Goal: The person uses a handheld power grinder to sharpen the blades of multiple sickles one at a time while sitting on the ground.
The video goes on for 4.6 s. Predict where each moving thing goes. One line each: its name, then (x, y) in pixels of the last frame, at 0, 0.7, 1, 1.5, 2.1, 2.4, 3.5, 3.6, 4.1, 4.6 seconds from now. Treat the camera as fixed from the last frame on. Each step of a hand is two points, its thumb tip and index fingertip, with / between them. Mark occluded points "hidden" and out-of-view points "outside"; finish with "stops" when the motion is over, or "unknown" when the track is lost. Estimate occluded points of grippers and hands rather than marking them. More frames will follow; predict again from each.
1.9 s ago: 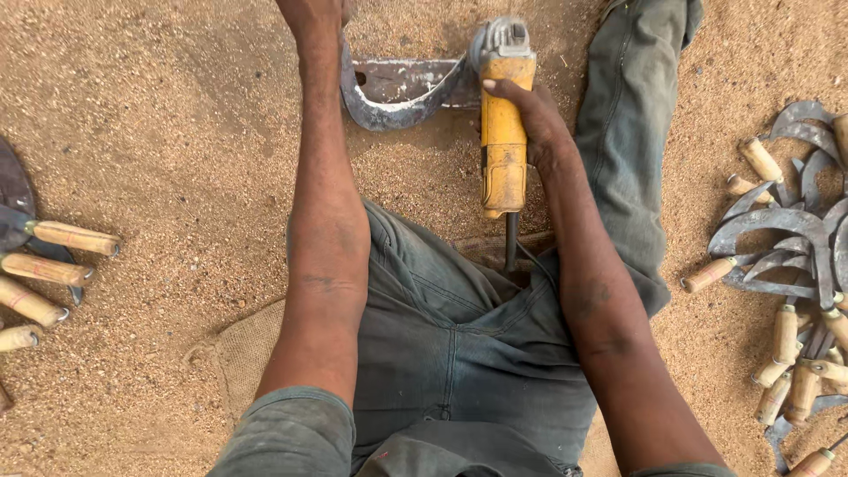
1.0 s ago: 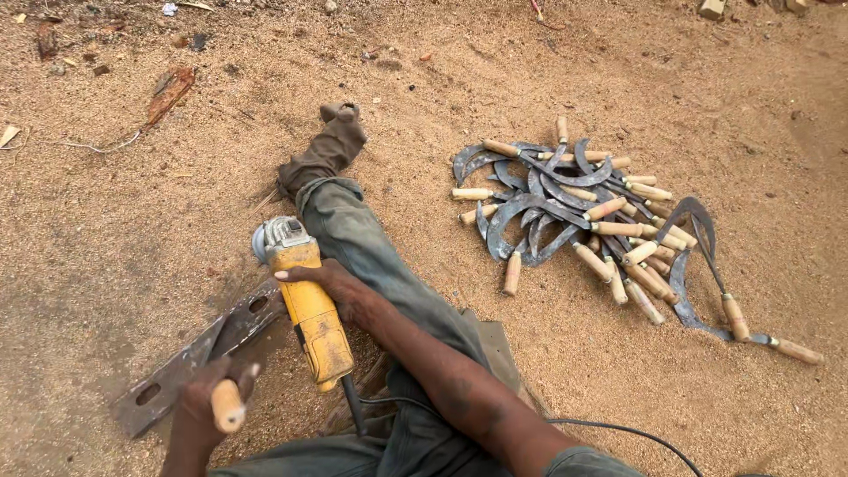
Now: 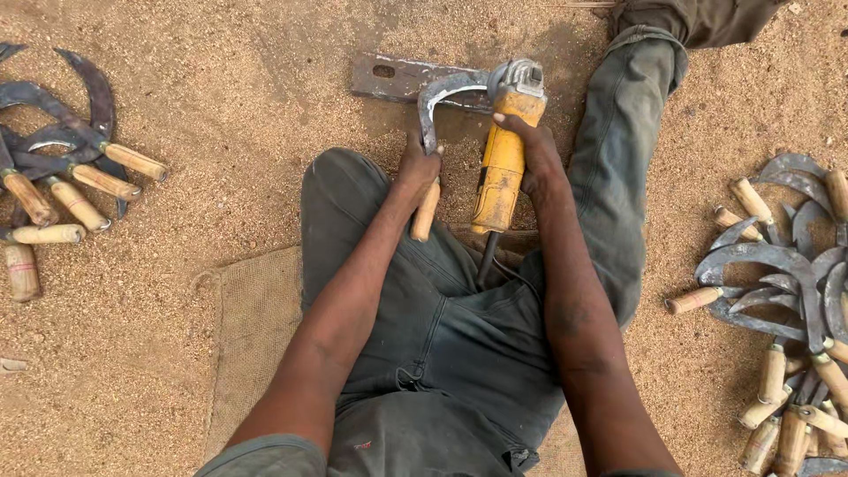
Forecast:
yellow angle grinder: (507, 146) (488, 151) (483, 151) (478, 156) (499, 141) (512, 139) (529, 155) (523, 146) (525, 153) (567, 153)
sickle with wooden handle: (427, 117) (435, 121) (432, 123) (433, 122) (433, 119) (429, 118) (475, 126) (477, 120) (464, 122) (478, 122)
left hand: (440, 149)/(426, 140) (447, 151)/(444, 164) (447, 148)/(448, 162) (450, 148)/(448, 159) (449, 154)/(449, 166) (449, 157)/(448, 167) (494, 154)/(488, 157) (500, 154)/(492, 157) (486, 155)/(477, 166) (500, 153)/(497, 166)
right hand: (499, 118)/(496, 119) (471, 133)/(473, 131) (467, 132)/(469, 130) (463, 137)/(470, 132) (486, 120)/(490, 119) (503, 113)/(502, 120) (460, 85)/(463, 86) (463, 87)/(466, 88) (505, 121)/(506, 125) (559, 116)/(556, 116)

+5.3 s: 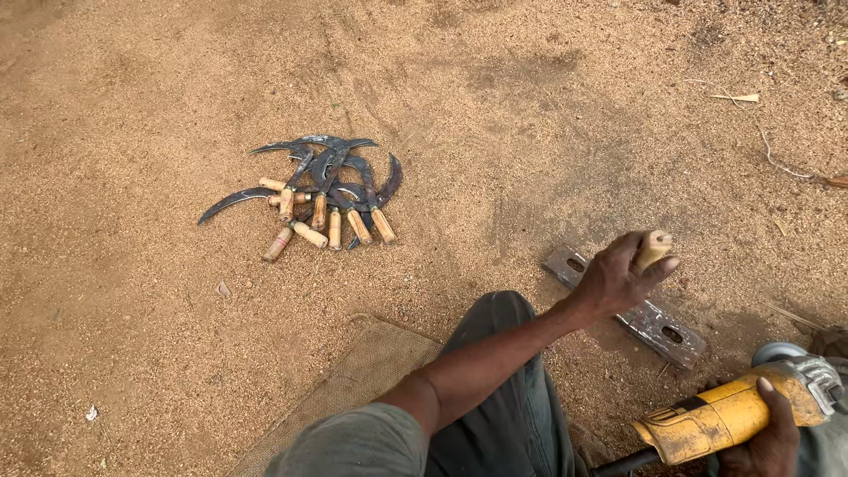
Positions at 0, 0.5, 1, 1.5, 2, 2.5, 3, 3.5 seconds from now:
yellow angle grinder: (735, 411) (729, 422) (705, 391) (678, 369) (656, 378) (666, 369) (672, 366) (649, 379)
sickle with wooden handle: (639, 276) (601, 283) (568, 276) (554, 279) (551, 279) (554, 277) (543, 280) (553, 281)
left hand: (664, 266)/(657, 257) (593, 195)/(588, 218) (580, 187)/(577, 216) (580, 195)/(573, 212) (577, 194)/(572, 210) (575, 197)/(573, 211) (570, 205)/(567, 210) (572, 211)/(569, 214)
right hand: (765, 388)/(747, 380) (754, 399)/(710, 397) (722, 371)/(696, 369) (672, 341)/(672, 338) (660, 349)/(665, 343) (659, 347)/(660, 342) (669, 343)/(665, 346) (648, 355)/(649, 351)

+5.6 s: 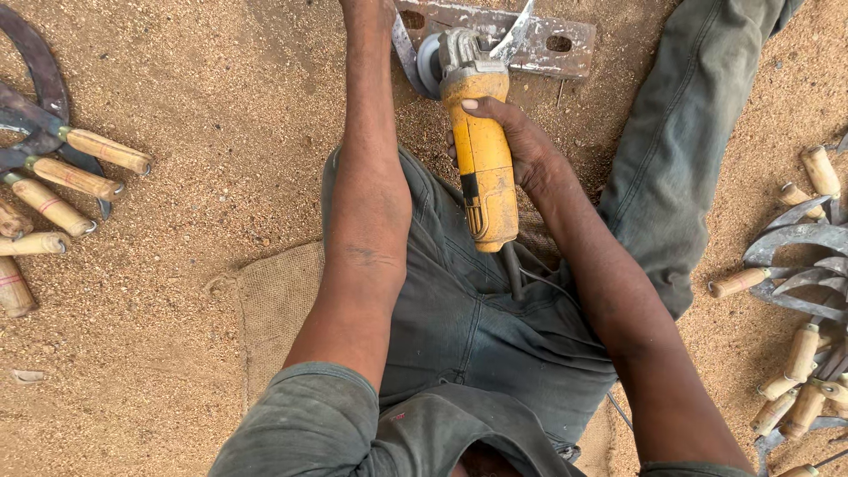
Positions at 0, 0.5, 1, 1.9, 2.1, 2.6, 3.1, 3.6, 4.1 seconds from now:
yellow angle grinder: (478, 139) (470, 144) (534, 117) (671, 82) (672, 80) (580, 81) (567, 83) (598, 81) (663, 81)
sickle with wooden handle: hidden hidden hidden (419, 59) (440, 96) (446, 161) (448, 161) (455, 145) (33, 27)
right hand: (470, 105)/(457, 113) (462, 115)/(456, 113) (515, 93)/(521, 82) (693, 37)/(658, 36) (696, 38)/(664, 35) (577, 44)/(566, 48) (561, 48)/(551, 51) (595, 39)/(583, 42) (716, 13)/(674, 16)

